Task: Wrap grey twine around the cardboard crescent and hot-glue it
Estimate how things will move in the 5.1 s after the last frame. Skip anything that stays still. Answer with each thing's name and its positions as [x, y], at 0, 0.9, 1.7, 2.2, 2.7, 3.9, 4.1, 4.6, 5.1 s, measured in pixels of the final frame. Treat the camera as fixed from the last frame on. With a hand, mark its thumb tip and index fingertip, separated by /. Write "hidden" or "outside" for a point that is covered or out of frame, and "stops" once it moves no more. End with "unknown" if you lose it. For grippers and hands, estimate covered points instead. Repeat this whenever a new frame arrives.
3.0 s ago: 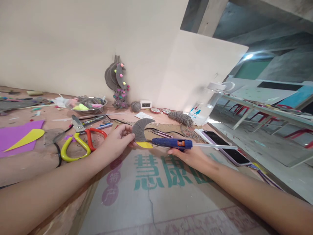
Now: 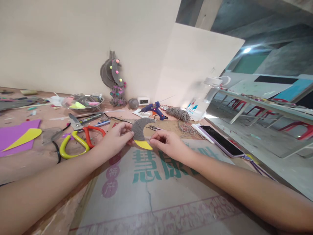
twine-wrapped yellow cardboard crescent: [139, 131] [140, 129] [136, 134] [134, 128] stops
blue hot glue gun: [154, 109] [154, 109] [154, 109] [154, 109] [154, 109] [154, 108] [157, 105] [174, 122] [166, 138]
grey twine strand: [149, 139] [151, 142] [149, 149] [151, 145] [176, 114] hidden hidden hidden hidden
left hand: [137, 132]/[136, 130] [138, 132]/[136, 128] [138, 132]/[138, 133] [134, 124]/[133, 131] [134, 125]/[134, 131] stops
right hand: [151, 142]/[152, 145] [148, 146]/[150, 144] [145, 154]/[149, 146] [163, 157]/[155, 149] [194, 103]/[192, 111] [155, 114]/[156, 112] [158, 111]/[160, 112] [166, 129]/[166, 131] [160, 143]/[162, 142]

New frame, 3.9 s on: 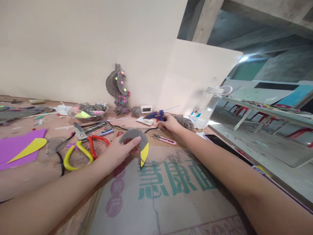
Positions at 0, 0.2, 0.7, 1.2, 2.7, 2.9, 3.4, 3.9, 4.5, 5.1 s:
blue hot glue gun: [157, 116] [161, 114] [179, 133] [172, 150] hidden [170, 152] stops
right hand: [158, 122]/[159, 121] [161, 120]/[163, 120] [171, 140]/[171, 142] [165, 155]/[167, 153] unknown

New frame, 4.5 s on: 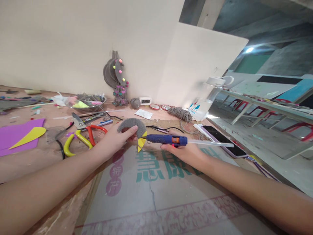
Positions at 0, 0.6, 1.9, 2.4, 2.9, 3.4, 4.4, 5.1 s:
twine-wrapped yellow cardboard crescent: [138, 129] [138, 129] [138, 128] [139, 128] [140, 128] [140, 128] [141, 130] [143, 135]
blue hot glue gun: [168, 140] [169, 139] [172, 135] [178, 127] [166, 99] [156, 107] stops
left hand: [139, 127]/[137, 131] [139, 126]/[137, 131] [139, 127]/[138, 130] [139, 126]/[137, 131] [141, 127]/[138, 132] [141, 126]/[138, 131] [140, 128]/[137, 133] [143, 134]/[139, 139]
right hand: [161, 145]/[166, 142] [162, 144]/[165, 140] [165, 139]/[166, 136] [170, 130]/[171, 132] [164, 105]/[163, 103] [156, 111]/[158, 109] [157, 140]/[155, 143] [157, 136]/[158, 138]

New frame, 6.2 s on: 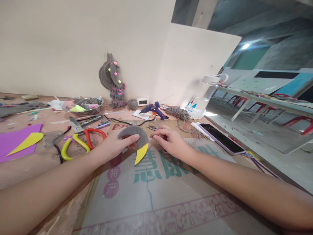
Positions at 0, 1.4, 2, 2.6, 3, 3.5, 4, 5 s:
twine-wrapped yellow cardboard crescent: [141, 137] [144, 135] [144, 136] [143, 136] [141, 133] [142, 134] [142, 135] [143, 146]
small pink thread snips: [154, 129] [154, 129] [154, 129] [154, 129] [154, 129] [159, 127] [163, 122] [152, 143]
grey twine strand: [151, 138] [151, 139] [151, 140] [151, 138] [160, 140] [160, 140] hidden hidden
left hand: [140, 136]/[137, 140] [145, 143]/[141, 148] [142, 138]/[139, 146] [142, 139]/[140, 143] [140, 134]/[135, 144] [142, 137]/[137, 142] [142, 138]/[139, 142] [140, 136]/[136, 146]
right hand: [155, 135]/[152, 137] [149, 139]/[150, 143] [148, 141]/[150, 146] [151, 135]/[151, 139] [165, 122]/[162, 120] [162, 130]/[157, 128] [159, 126]/[156, 119] [152, 148]/[150, 140]

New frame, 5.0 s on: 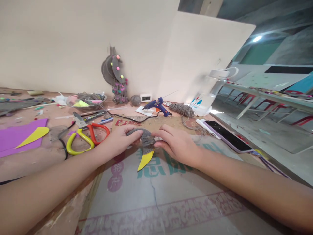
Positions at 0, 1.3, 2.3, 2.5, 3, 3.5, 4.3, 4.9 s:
twine-wrapped yellow cardboard crescent: [146, 142] [146, 143] [145, 144] [147, 144] [146, 147] [147, 149] [148, 144] [145, 133]
small pink thread snips: [156, 139] [155, 136] [150, 142] [154, 135] [152, 136] [158, 128] [166, 139] [169, 132]
left hand: [143, 132]/[139, 142] [143, 132]/[137, 142] [142, 134]/[137, 142] [142, 132]/[137, 142] [143, 131]/[146, 131] [141, 129]/[138, 138] [145, 132]/[141, 127] [145, 131]/[142, 139]
right hand: [156, 144]/[154, 136] [157, 139]/[155, 133] [154, 145]/[153, 139] [157, 138]/[155, 132] [156, 139]/[154, 132] [160, 131]/[158, 125] [153, 141]/[154, 143] [157, 131]/[155, 136]

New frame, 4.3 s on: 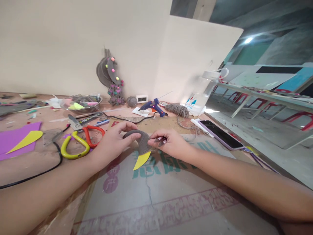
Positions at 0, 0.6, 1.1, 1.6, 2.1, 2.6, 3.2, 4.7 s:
twine-wrapped yellow cardboard crescent: [143, 145] [140, 134] [139, 132] stops
small pink thread snips: [159, 139] [162, 133] [159, 129] [152, 132] stops
left hand: [140, 133]/[137, 128] [140, 132]/[137, 139] [140, 133]/[130, 143] [138, 131]/[131, 140] [139, 132]/[130, 141] [139, 132]/[132, 142] [140, 133]/[133, 142] [139, 132]/[129, 141]
right hand: [148, 142]/[149, 143] [151, 131]/[150, 137] [151, 136]/[150, 132] [156, 135]/[152, 128] [156, 136]/[152, 131] stops

